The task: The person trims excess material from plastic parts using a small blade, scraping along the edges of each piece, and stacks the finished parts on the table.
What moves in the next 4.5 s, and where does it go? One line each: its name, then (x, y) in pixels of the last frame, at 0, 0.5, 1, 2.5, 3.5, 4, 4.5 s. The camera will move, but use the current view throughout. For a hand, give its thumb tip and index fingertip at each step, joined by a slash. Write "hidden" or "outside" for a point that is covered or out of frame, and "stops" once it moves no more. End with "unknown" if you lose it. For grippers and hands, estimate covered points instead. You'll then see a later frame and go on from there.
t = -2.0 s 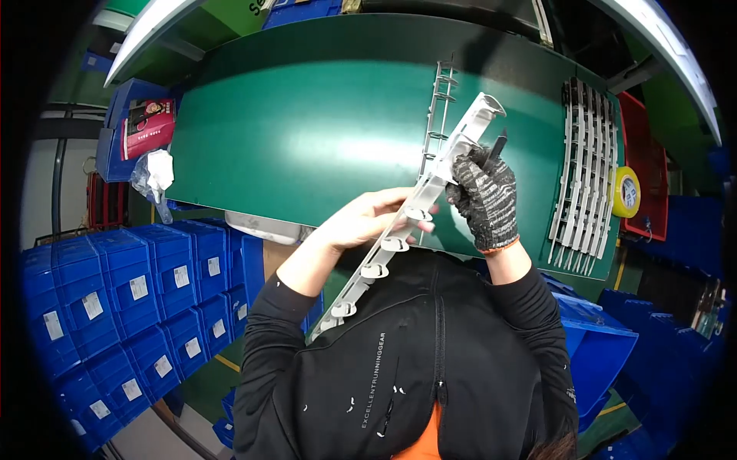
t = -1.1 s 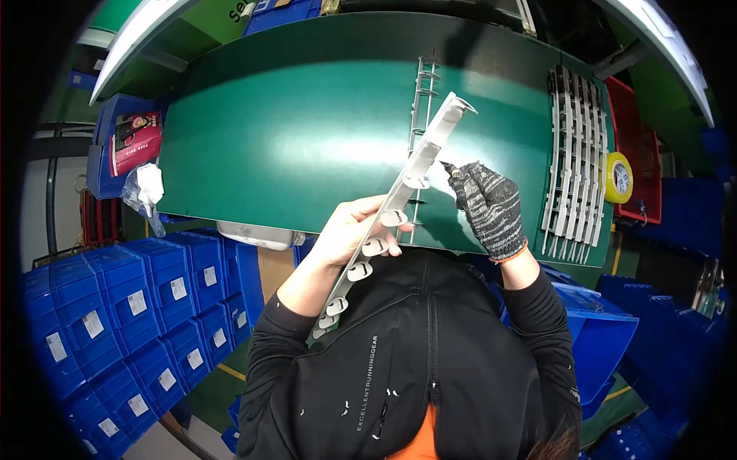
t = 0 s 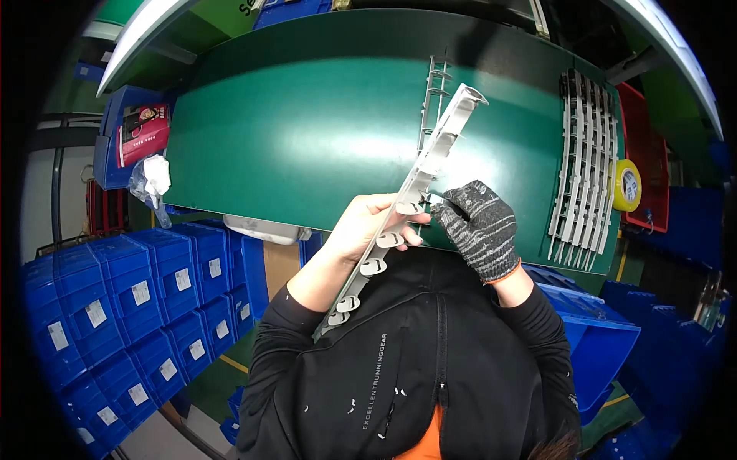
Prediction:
long gray plastic finned strip: (403, 204) (415, 221) (465, 163) (421, 160) (432, 117) (446, 117) (499, 132)
small black-handled trimming blade: (449, 205) (453, 163) hidden (438, 180) (422, 170) (472, 186) (494, 159)
left hand: (403, 205)/(417, 204) (415, 205)/(441, 214) (397, 210)/(414, 199) (415, 207)/(412, 198) (387, 182)/(395, 180) (400, 184)/(403, 186) (423, 201)/(427, 178)
right hand: (448, 207)/(453, 198) (484, 161)/(450, 162) (509, 150)/(489, 155) (447, 188)/(447, 191) (432, 184)/(427, 182) (470, 186)/(452, 207) (477, 166)/(473, 171)

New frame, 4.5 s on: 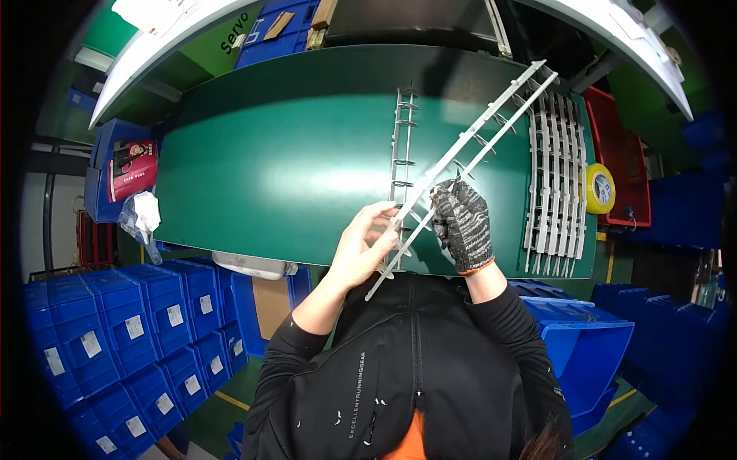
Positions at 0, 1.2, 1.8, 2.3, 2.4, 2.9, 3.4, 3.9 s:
long gray plastic finned strip: (457, 159) (408, 169) (405, 166) (409, 161) (410, 158) (431, 155) (410, 157) (405, 162)
small black-handled trimming blade: (454, 184) (403, 233) (403, 233) (446, 202) (464, 180) (455, 134) (451, 146) (458, 132)
left hand: (392, 230)/(395, 208) (357, 206)/(384, 208) (353, 208)/(382, 213) (359, 211)/(384, 210) (366, 216)/(384, 211) (389, 237)/(389, 217) (375, 231)/(374, 217) (371, 229)/(369, 216)
right hand: (438, 192)/(435, 198) (410, 242)/(410, 239) (407, 240)/(410, 235) (441, 208)/(446, 198) (453, 190)/(459, 179) (455, 139)/(466, 142) (434, 149)/(434, 161) (441, 136)/(435, 142)

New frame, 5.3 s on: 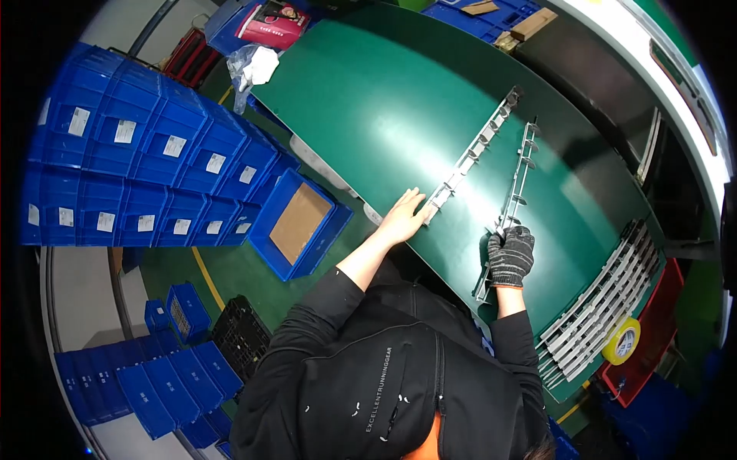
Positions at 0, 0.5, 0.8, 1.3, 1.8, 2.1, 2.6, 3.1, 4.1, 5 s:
long gray plastic finned strip: (512, 201) (518, 219) (526, 222) (508, 215) (519, 60) (481, 77) (509, 232) (510, 241) (489, 245) (492, 250)
small black-handled trimming blade: (500, 231) (506, 248) (504, 262) (514, 252) (527, 238) (538, 226) (529, 243) (528, 253) (517, 256) (542, 289)
left hand: (427, 209)/(420, 195) (420, 205)/(418, 195) (422, 193)/(422, 188) (476, 117)/(482, 118) (509, 3)/(523, 7) (552, 113)/(546, 110) (536, 219)/(529, 225) (539, 231)/(530, 238) (529, 230)/(520, 242) (533, 237)/(520, 247)
right hand: (495, 239)/(505, 235) (504, 255)/(513, 251) (503, 270)/(513, 261) (483, 306)/(487, 296) (474, 241)/(482, 225) (534, 228)/(519, 226) (524, 254)/(525, 254) (524, 264)/(525, 265) (509, 267)/(512, 264) (538, 281)/(540, 282)

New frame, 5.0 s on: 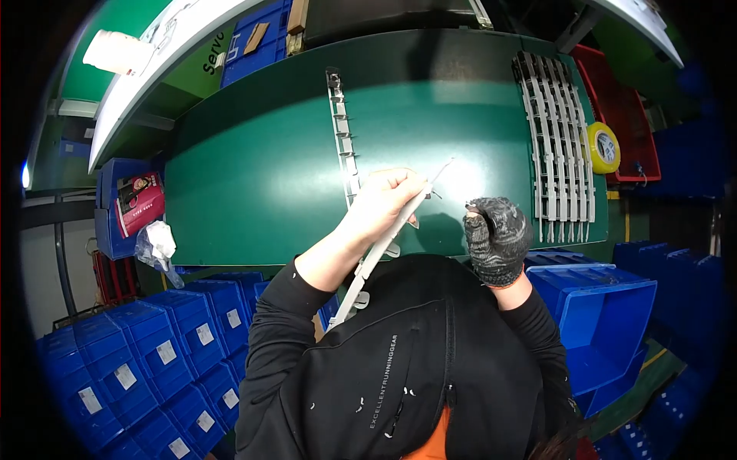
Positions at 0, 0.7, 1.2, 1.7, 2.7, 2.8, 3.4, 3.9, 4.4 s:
long gray plastic finned strip: (377, 251) (381, 244) (383, 245) (364, 267) (280, 203) (296, 195) (352, 138) (423, 134) (383, 226)
small black-handled trimming blade: (473, 209) (447, 206) (449, 206) (479, 188) (426, 190) (447, 178) (501, 164) (482, 153) (455, 138)
left hand: (427, 180)/(428, 195) (430, 176)/(432, 189) (430, 177)/(434, 188) (425, 187)/(424, 191) (162, 231)/(188, 245) (183, 220)/(209, 237) (230, 185)/(245, 170) (183, 214)/(197, 215) (395, 181)/(418, 206)
right hand: (462, 209)/(467, 205) (435, 218)/(436, 204) (438, 217)/(437, 200) (464, 199)/(452, 215) (444, 180)/(433, 179) (463, 167)/(453, 167) (513, 150)/(510, 146) (538, 141)/(535, 143) (433, 163)/(428, 159)

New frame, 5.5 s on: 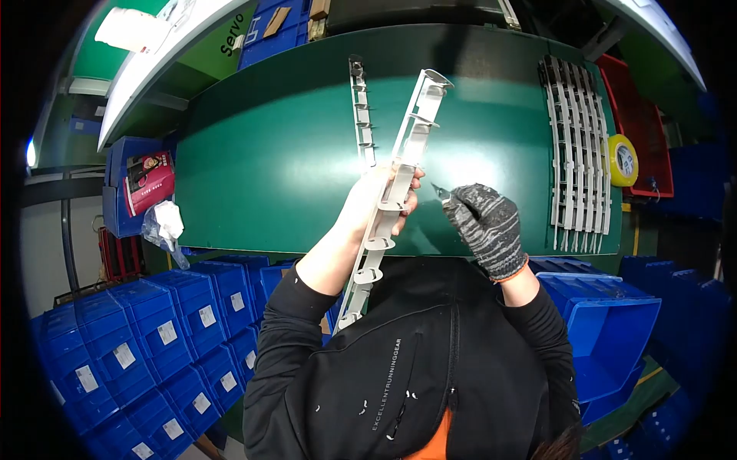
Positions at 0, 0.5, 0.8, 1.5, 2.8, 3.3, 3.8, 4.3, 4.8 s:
long gray plastic finned strip: (388, 207) (395, 210) (397, 212) (400, 216) (416, 200) (426, 192) (463, 196) (471, 134) (481, 134)
small black-handled trimming blade: (442, 193) (442, 192) (435, 198) (441, 206) (467, 187) (461, 212) (536, 158) (494, 170) (454, 199)
left hand: (394, 165)/(420, 175) (400, 165)/(423, 176) (405, 168)/(425, 176) (405, 171)/(429, 183) (429, 179)/(426, 188) (434, 187)/(421, 200) (424, 205)/(430, 200) (395, 198)/(400, 216) (419, 190)/(426, 204)
right hand: (450, 207)/(454, 202) (447, 208)/(453, 202) (443, 212)/(449, 206) (445, 220)/(450, 212) (481, 199)/(470, 203) (469, 223)/(462, 219) (542, 160)/(534, 159) (505, 176)/(496, 170) (459, 214)/(458, 208)

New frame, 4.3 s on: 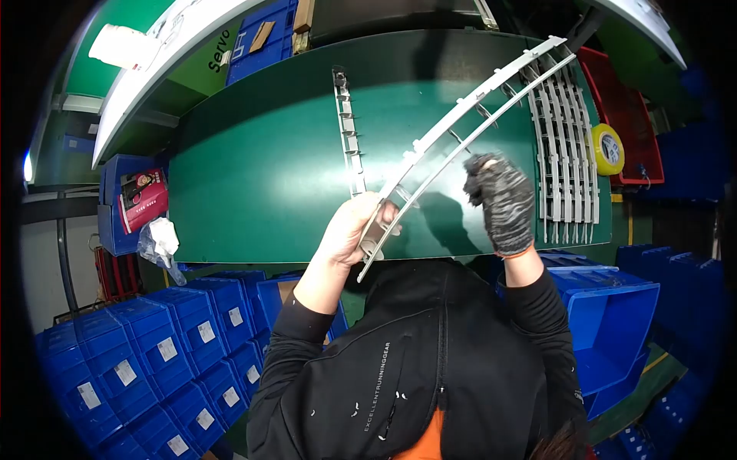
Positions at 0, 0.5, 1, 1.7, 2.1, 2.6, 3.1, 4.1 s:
long gray plastic finned strip: (350, 147) (350, 147) (350, 147) (348, 156) (227, 220) (368, 156) (408, 170) (421, 154)
long gray plastic finned strip: (449, 132) (458, 133) (461, 126) (494, 133) (334, 278) (451, 148) (435, 169) (432, 156)
small black-handled trimming blade: (473, 164) (436, 197) (456, 227) (504, 161) (484, 169) (459, 179) (464, 182) (446, 196)
left hand: (380, 199)/(385, 217) (402, 190)/(410, 203) (418, 194)/(413, 200) (349, 204)/(345, 196) (275, 260)/(264, 251) (366, 206)/(365, 189) (404, 192)/(410, 181) (423, 199)/(420, 190)
right hand: (484, 170)/(475, 164) (442, 210)/(441, 205) (448, 214)/(438, 226) (499, 170)/(506, 163) (368, 263)/(370, 259) (462, 190)/(469, 179) (450, 196)/(448, 191) (439, 204)/(445, 185)

